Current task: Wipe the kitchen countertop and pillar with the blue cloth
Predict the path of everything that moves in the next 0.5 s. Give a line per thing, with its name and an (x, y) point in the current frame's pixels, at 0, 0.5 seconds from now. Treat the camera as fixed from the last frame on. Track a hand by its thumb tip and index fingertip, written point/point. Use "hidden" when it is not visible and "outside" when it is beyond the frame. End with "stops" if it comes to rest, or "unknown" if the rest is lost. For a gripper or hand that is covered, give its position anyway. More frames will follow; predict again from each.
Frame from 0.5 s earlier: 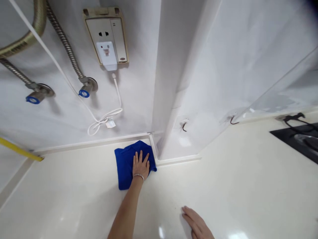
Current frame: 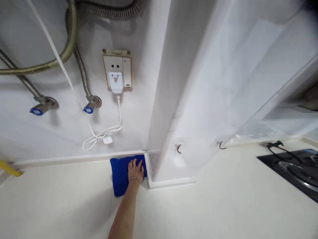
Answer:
blue cloth: (126, 174) (128, 211)
left hand: (142, 167)/(142, 160) (145, 213)/(145, 196)

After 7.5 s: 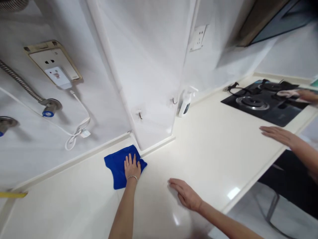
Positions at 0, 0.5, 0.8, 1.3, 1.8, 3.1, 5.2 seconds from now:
blue cloth: (124, 166) (148, 202) (160, 222) (184, 221) (213, 181) (178, 126) outside
left hand: (137, 162)/(134, 155) (164, 199)/(158, 186) (176, 220)/(169, 203) (200, 218)/(192, 201) (231, 188)/(226, 172) (186, 124)/(181, 119) outside
right hand: (181, 194)/(170, 186) (182, 193)/(173, 188) (209, 182)/(200, 174) (238, 177)/(230, 165) (238, 174)/(229, 163) (239, 167)/(235, 161) (234, 178)/(228, 170)

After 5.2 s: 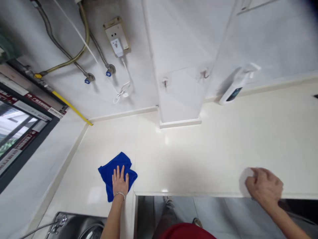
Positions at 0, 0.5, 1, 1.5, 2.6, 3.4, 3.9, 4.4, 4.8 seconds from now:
blue cloth: (117, 175) (105, 165) (105, 157) (128, 170) (144, 127) (145, 122) (135, 144) (144, 145) (145, 146)
left hand: (126, 174)/(122, 166) (116, 157)/(110, 154) (117, 148)/(111, 146) (141, 169)/(136, 159) (155, 125)/(155, 119) (155, 123)/(155, 116) (137, 151)/(142, 146) (152, 147)/(154, 139) (130, 137)/(129, 135)
right hand: (251, 176)/(249, 168) (215, 173)/(216, 164) stops

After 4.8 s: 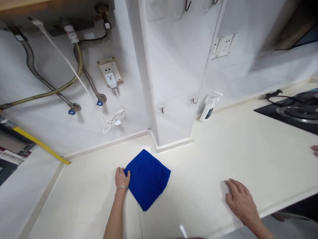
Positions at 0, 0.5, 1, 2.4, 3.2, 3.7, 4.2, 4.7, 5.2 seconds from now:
blue cloth: (147, 179) (146, 178) (147, 178) (147, 177) (147, 177) (147, 177) (147, 178) (147, 178) (159, 183)
left hand: (127, 170)/(125, 168) (132, 180)/(133, 176) (126, 176)/(128, 177) (126, 174)/(126, 173) (126, 173)/(125, 175) (139, 195)/(138, 192) (129, 190)/(130, 192) (133, 167)/(131, 169) (160, 193)/(163, 189)

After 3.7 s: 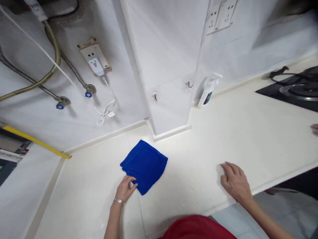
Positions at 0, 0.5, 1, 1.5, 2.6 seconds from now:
blue cloth: (144, 166) (144, 167) (145, 167) (155, 171) (141, 139)
left hand: (137, 183)/(136, 180) (127, 179)/(128, 181) (131, 157)/(130, 159) (156, 180)/(159, 176) (147, 136)/(147, 130)

